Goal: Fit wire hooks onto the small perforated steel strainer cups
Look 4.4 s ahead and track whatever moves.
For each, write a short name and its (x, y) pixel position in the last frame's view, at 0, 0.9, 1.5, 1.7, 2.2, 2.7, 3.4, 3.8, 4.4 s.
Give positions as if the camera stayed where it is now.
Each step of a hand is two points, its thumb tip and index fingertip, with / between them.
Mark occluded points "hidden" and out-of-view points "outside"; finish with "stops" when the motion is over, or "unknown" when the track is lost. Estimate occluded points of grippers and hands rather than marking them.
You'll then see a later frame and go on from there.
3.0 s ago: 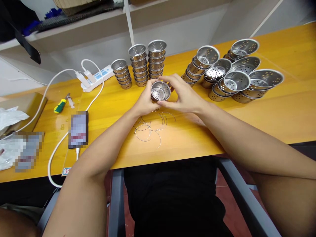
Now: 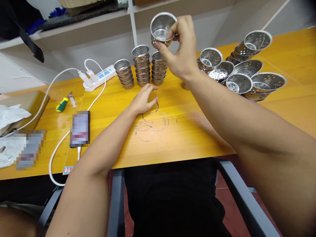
perforated steel strainer cup: (163, 29) (148, 84) (146, 84) (147, 84) (148, 85) (146, 84) (156, 90) stops
thin curved wire hook: hidden hidden (156, 106) (157, 102) (165, 83) (169, 84) (162, 82) (163, 83) (162, 90)
left hand: (156, 98)/(158, 90) (155, 95)/(145, 73) (155, 92)/(144, 75) (155, 92)/(145, 75) (156, 94)/(147, 78) (156, 94)/(145, 77) (164, 102)/(156, 79) (167, 104)/(159, 82) (165, 101)/(160, 84)
right hand: (156, 45)/(168, 44) (159, 110)/(154, 108) (159, 108)/(160, 109) (157, 106)/(161, 103) (165, 82)/(165, 82) (163, 83)/(166, 82) (160, 85)/(160, 88) (160, 85)/(160, 87) (162, 95)/(165, 92)

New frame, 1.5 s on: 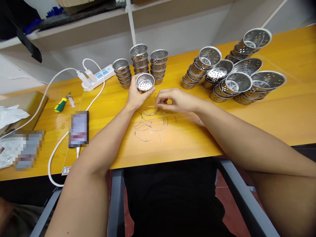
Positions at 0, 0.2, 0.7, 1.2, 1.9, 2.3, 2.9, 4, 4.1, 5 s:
perforated steel strainer cup: (145, 83) (145, 84) (147, 84) (145, 84) (155, 89) (158, 90) (155, 90) (153, 88) (153, 88) (155, 89)
thin curved wire hook: (155, 106) (156, 101) (163, 82) (167, 83) (161, 81) (161, 82) (160, 89) (159, 85) (160, 85) (156, 91)
left hand: (154, 91)/(143, 75) (154, 91)/(144, 74) (155, 94)/(146, 77) (155, 93)/(144, 76) (163, 102)/(155, 79) (166, 103)/(157, 81) (164, 100)/(158, 84) (161, 96)/(153, 79) (162, 96)/(154, 79) (162, 99)/(155, 81)
right hand: (158, 108)/(159, 108) (156, 106)/(159, 103) (164, 81)/(164, 81) (162, 82)/(165, 81) (158, 85)/(159, 87) (159, 85)/(159, 86) (160, 94)/(164, 91) (159, 93)/(159, 89) (158, 95)/(158, 90) (158, 95)/(151, 95)

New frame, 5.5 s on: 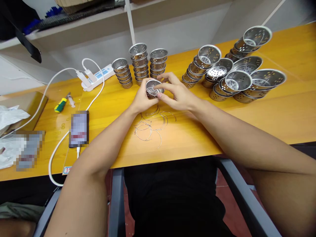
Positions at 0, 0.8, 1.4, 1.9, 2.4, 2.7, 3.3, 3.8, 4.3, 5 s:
perforated steel strainer cup: (155, 89) (173, 92) (185, 93) (199, 94) stops
perforated steel strainer cup: (120, 65) (120, 65) (120, 65) (121, 69) (121, 73) (121, 73) (120, 73) (120, 72) (116, 70) (150, 82)
perforated steel strainer cup: (122, 73) (122, 73) (122, 73) (123, 76) (123, 81) (123, 80) (122, 81) (121, 80) (117, 79) (149, 91)
short stack of steel strainer cups: (125, 81) (125, 81) (125, 81) (126, 84) (128, 90) (122, 85) stops
left hand: (162, 99)/(155, 80) (163, 103)/(159, 80) (124, 71)/(106, 63) (134, 80)/(115, 69) (131, 75)/(121, 71) (130, 75)/(125, 74) (131, 74)/(121, 71) (130, 75)/(121, 69) (127, 73)/(123, 75) (158, 96)/(148, 74)
right hand: (155, 99)/(150, 90) (167, 101)/(165, 87) (172, 102)/(166, 96) (160, 106)/(157, 103) (159, 107)/(156, 106) (158, 108)/(157, 107) (158, 108)/(157, 107) (158, 108)/(157, 107) (162, 102)/(163, 100) (158, 97)/(156, 80)

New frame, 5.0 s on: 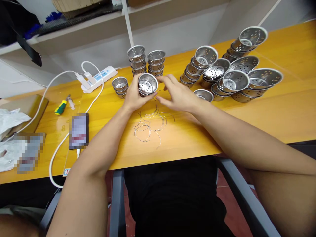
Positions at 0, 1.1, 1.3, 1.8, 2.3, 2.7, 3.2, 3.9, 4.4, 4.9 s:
perforated steel strainer cup: (148, 84) (168, 92) stops
perforated steel strainer cup: (147, 93) (144, 89) (143, 90) (143, 90) (143, 90) (143, 90) (143, 89) stops
right hand: (156, 98)/(154, 81) (163, 100)/(167, 90) (163, 99)/(161, 85) (155, 124)/(150, 116) (154, 118)/(154, 118) (161, 117)/(160, 119) (159, 116)/(158, 116) (157, 115)/(157, 115) stops

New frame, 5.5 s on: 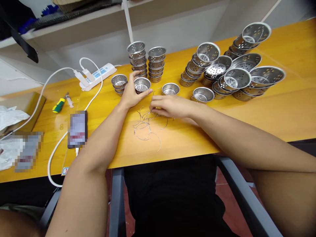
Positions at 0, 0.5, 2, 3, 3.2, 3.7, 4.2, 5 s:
perforated steel strainer cup: (142, 86) (142, 85) (139, 80) stops
thin curved wire hook: (149, 113) (150, 109) (149, 99) (153, 92) stops
left hand: (151, 95)/(140, 71) (151, 95)/(138, 71) (145, 88)/(136, 72) (148, 91)/(136, 75) (149, 93)/(140, 75) (145, 91)/(139, 74) (149, 92)/(138, 74) (148, 92)/(138, 75)
right hand: (154, 111)/(154, 113) (154, 108)/(153, 110) (155, 99)/(153, 101) (156, 96)/(155, 95) stops

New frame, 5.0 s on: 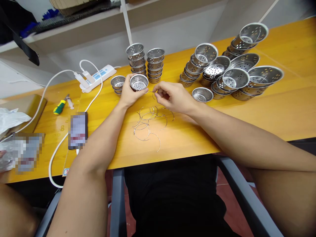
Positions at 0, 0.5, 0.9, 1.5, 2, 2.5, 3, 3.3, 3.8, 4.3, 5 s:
perforated steel strainer cup: (139, 83) (138, 83) (137, 82) (137, 82) (140, 82) (141, 82) (152, 88) (154, 89) (155, 90) (157, 92) (152, 89)
thin curved wire hook: (153, 93) (153, 93) (153, 93) (153, 93) (153, 93) (154, 93) (160, 83) (160, 83) (160, 82) (159, 86) (157, 89)
left hand: (147, 93)/(138, 76) (147, 91)/(140, 78) (146, 90)/(137, 78) (145, 89)/(135, 76) (146, 93)/(138, 75) (144, 93)/(141, 75) (155, 101)/(153, 81) (159, 102)/(155, 80) (162, 106)/(157, 80) (164, 106)/(157, 83) (160, 101)/(155, 83)
right hand: (156, 96)/(155, 95) (156, 96)/(154, 96) (156, 96)/(155, 96) (156, 96)/(155, 96) (156, 96)/(155, 96) (156, 94)/(155, 94) (155, 86)/(158, 87) (157, 86)/(159, 85) (157, 85)/(159, 83) (157, 87)/(158, 86) (157, 96)/(159, 92)

